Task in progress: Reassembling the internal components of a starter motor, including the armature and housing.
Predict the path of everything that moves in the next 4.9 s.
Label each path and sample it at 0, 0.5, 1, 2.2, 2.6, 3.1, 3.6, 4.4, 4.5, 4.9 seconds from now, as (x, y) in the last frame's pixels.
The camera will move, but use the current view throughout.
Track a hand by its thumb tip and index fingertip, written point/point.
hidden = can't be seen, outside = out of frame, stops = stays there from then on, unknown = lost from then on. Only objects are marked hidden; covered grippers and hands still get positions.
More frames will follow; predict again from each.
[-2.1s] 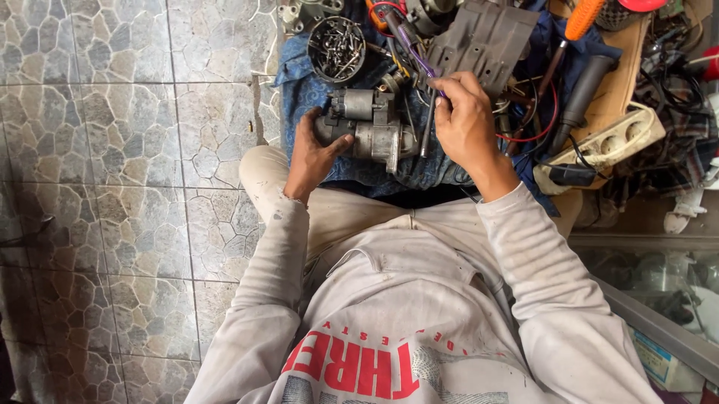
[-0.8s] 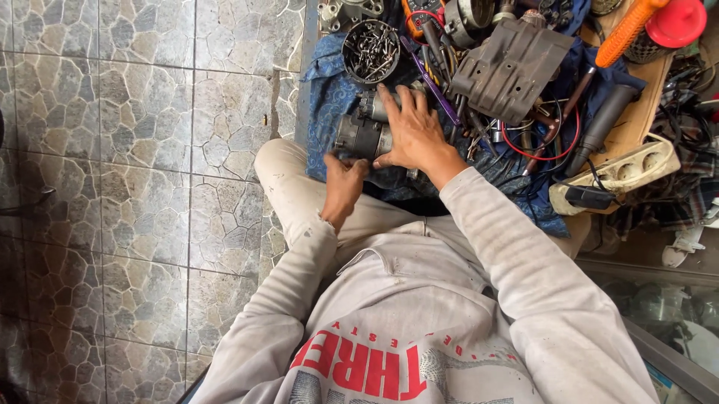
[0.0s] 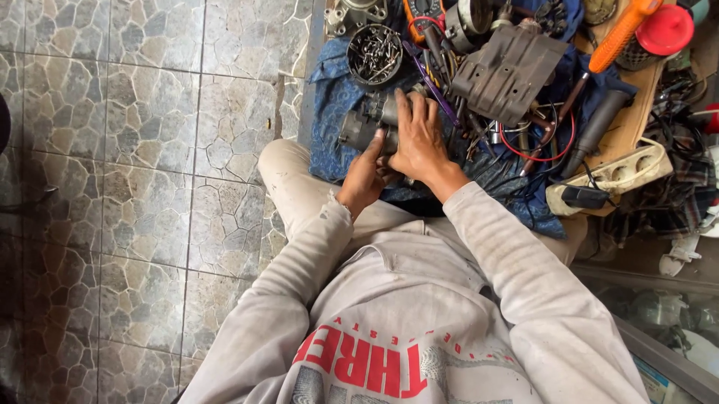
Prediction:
starter motor drive housing with solenoid: (404, 123) (402, 127) (401, 116) (416, 100) (419, 103) (423, 106) (369, 160) (372, 157) (374, 157) (368, 153)
cylindrical starter motor body with end cap: (361, 131) (354, 134) (359, 125) (394, 126) (397, 134) (397, 122) (391, 101) (402, 110) stops
left hand: (379, 134)/(387, 147) (360, 137)/(324, 119) (378, 125)/(351, 108) (421, 150)/(390, 100) (428, 157)/(404, 107) (424, 150)/(394, 97) (403, 124)/(373, 81) (403, 131)/(385, 108) stops
right hand: (390, 156)/(399, 91) (385, 173)/(390, 101) (402, 153)/(389, 86) (413, 171)/(431, 97) (408, 161)/(383, 107) (436, 64)/(417, 59) (432, 92)/(410, 105) (398, 139)/(404, 142) (398, 150)/(413, 139) (384, 170)/(422, 144)

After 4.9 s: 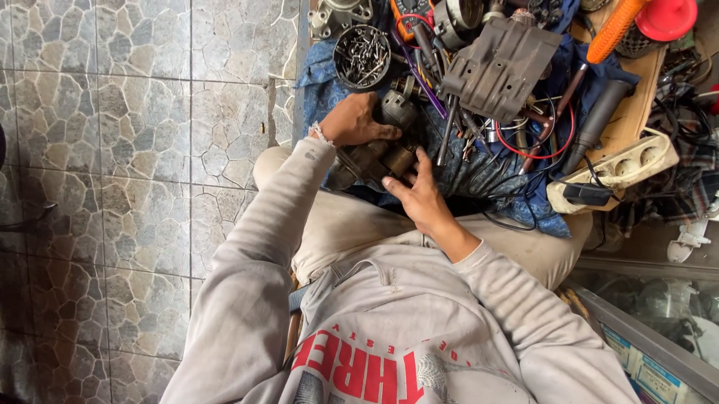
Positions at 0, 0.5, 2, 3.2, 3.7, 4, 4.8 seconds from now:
starter motor drive housing with solenoid: (364, 163) (360, 159) (353, 117) stops
cylindrical starter motor body with end cap: (395, 112) (392, 103) (387, 164) (414, 158) stops
small silver screwdriver: hidden hidden (443, 171) (466, 136) (460, 175) (454, 179) (452, 166)
left hand: (402, 137)/(379, 112) (400, 114)/(380, 114) (402, 189)/(379, 156) (422, 179)/(398, 144) (430, 169)/(401, 134) stops
right hand: (381, 180)/(419, 150) (372, 161)/(396, 155) (444, 169)/(437, 162) (455, 140)/(460, 136) (451, 177)/(460, 173) (450, 179)/(459, 177) (450, 164)/(456, 161)

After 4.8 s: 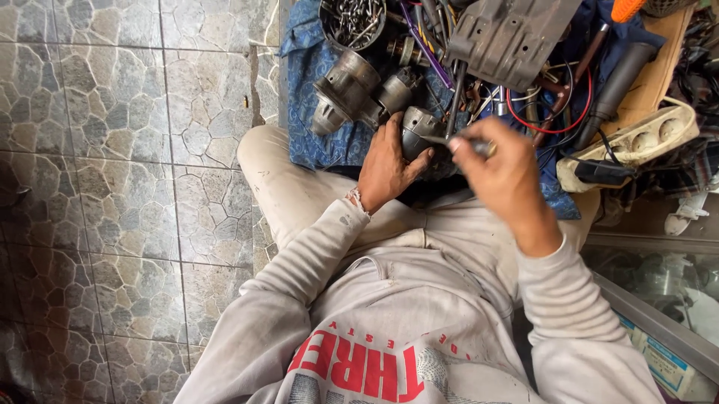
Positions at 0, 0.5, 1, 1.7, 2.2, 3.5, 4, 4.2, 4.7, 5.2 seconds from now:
small silver screwdriver: (458, 144) (444, 154) (466, 153) (448, 166) (464, 145) (463, 159) (482, 147) (483, 150) (480, 150) (463, 162)
left hand: (432, 152)/(402, 111) (434, 153)/(404, 112) (429, 158)/(399, 111) (430, 158)/(401, 110) (429, 158)/(400, 112) (432, 156)/(401, 112) (432, 155)/(404, 113) (435, 155)/(419, 122) (434, 156)/(406, 121) (438, 153)/(406, 118)
right hand: (456, 141)/(463, 138) (437, 154)/(442, 150) (461, 162)/(472, 150) (448, 172)/(451, 169) (469, 147)/(474, 141) (460, 162)/(465, 156) (488, 150)/(495, 143) (487, 155)/(497, 147) (480, 154)/(490, 149) (459, 164)/(467, 162)

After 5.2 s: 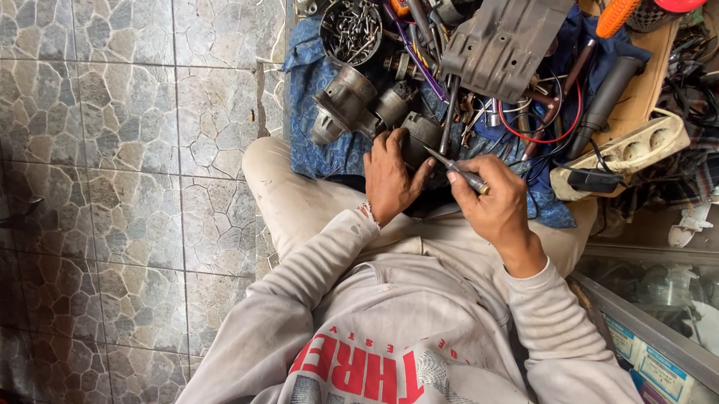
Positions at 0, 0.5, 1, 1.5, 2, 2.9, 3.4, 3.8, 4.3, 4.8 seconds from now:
small silver screwdriver: (457, 169) (452, 170) (448, 162) (463, 143) (477, 159) (452, 170) (471, 152) (467, 164) (458, 167) (443, 177)
left hand: (435, 161)/(403, 127) (438, 165)/(400, 128) (435, 166)/(400, 129) (436, 167)/(400, 128) (425, 163)/(401, 125) (427, 171)/(403, 141) (431, 170)/(404, 140) (430, 176)/(401, 132) (428, 171)/(400, 134) (429, 167)/(399, 128)
right hand: (453, 172)/(461, 170) (447, 174)/(456, 172) (446, 164)/(452, 163) (468, 143)/(471, 137) (479, 159)/(486, 154) (451, 170)/(455, 170) (477, 149)/(480, 149) (469, 168)/(476, 162) (457, 172)/(466, 169) (442, 185)/(445, 183)

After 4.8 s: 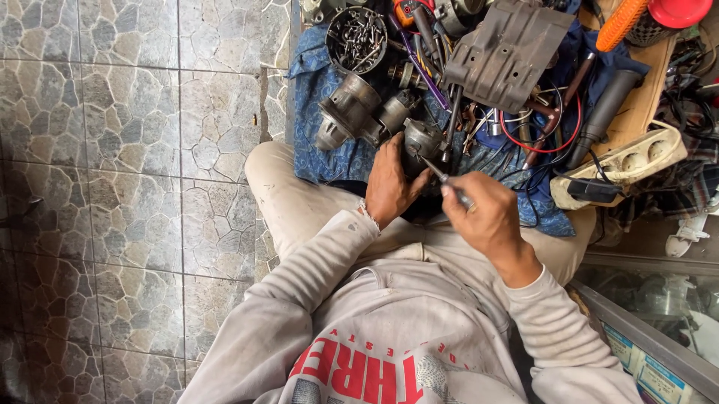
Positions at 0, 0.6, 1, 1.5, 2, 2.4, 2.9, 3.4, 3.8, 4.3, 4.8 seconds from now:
small silver screwdriver: (446, 181) (471, 154) (490, 160) (451, 176) (453, 170) (467, 159) (442, 181) (459, 160) (468, 163) (456, 176) (458, 163)
left hand: (432, 171)/(403, 132) (433, 173)/(400, 131) (428, 172)/(401, 134) (429, 176)/(404, 144) (430, 172)/(405, 144) (429, 174)/(402, 141) (434, 182)/(406, 148) (431, 184)/(409, 148) (430, 173)/(400, 138) stops
right hand: (445, 188)/(448, 187) (477, 149)/(482, 149) (492, 162)/(501, 157) (447, 178)/(456, 177) (454, 173)/(458, 170) (472, 160)/(479, 155) (442, 187)/(446, 185) (466, 158)/(470, 158) (472, 166)/(475, 158) (459, 180)/(461, 175) (469, 163)/(469, 162)

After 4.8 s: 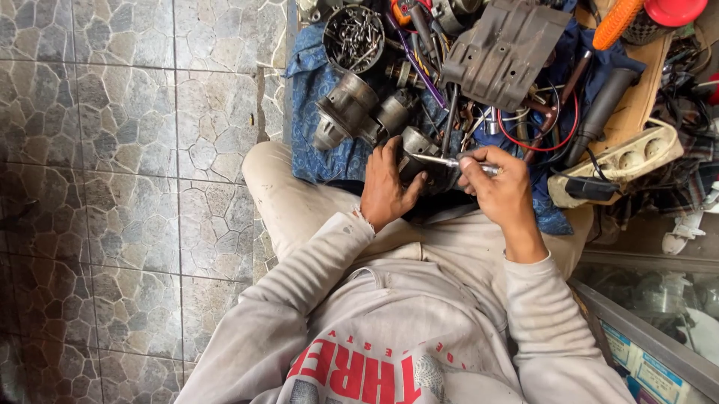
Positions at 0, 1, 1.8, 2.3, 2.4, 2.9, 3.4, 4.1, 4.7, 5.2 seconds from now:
small silver screwdriver: (455, 163) (436, 178) (456, 118) (458, 100) (463, 103) (442, 173) (438, 171) (453, 160) (464, 165) (426, 173)
left hand: (428, 175)/(400, 136) (427, 174)/(397, 139) (429, 184)/(415, 160) (417, 168)/(401, 140) (421, 168)/(396, 143) (427, 170)/(392, 141) (427, 173)/(394, 140) (427, 174)/(396, 140) (412, 185)/(402, 149) (424, 183)/(398, 143)
right hand: (466, 163)/(466, 162) (444, 185)/(438, 174) (424, 175)/(439, 135) (430, 154)/(439, 122) (466, 148)/(450, 128) (454, 189)/(446, 173) (453, 188)/(448, 173) (470, 169)/(462, 159) (473, 180)/(467, 159) (438, 193)/(432, 181)

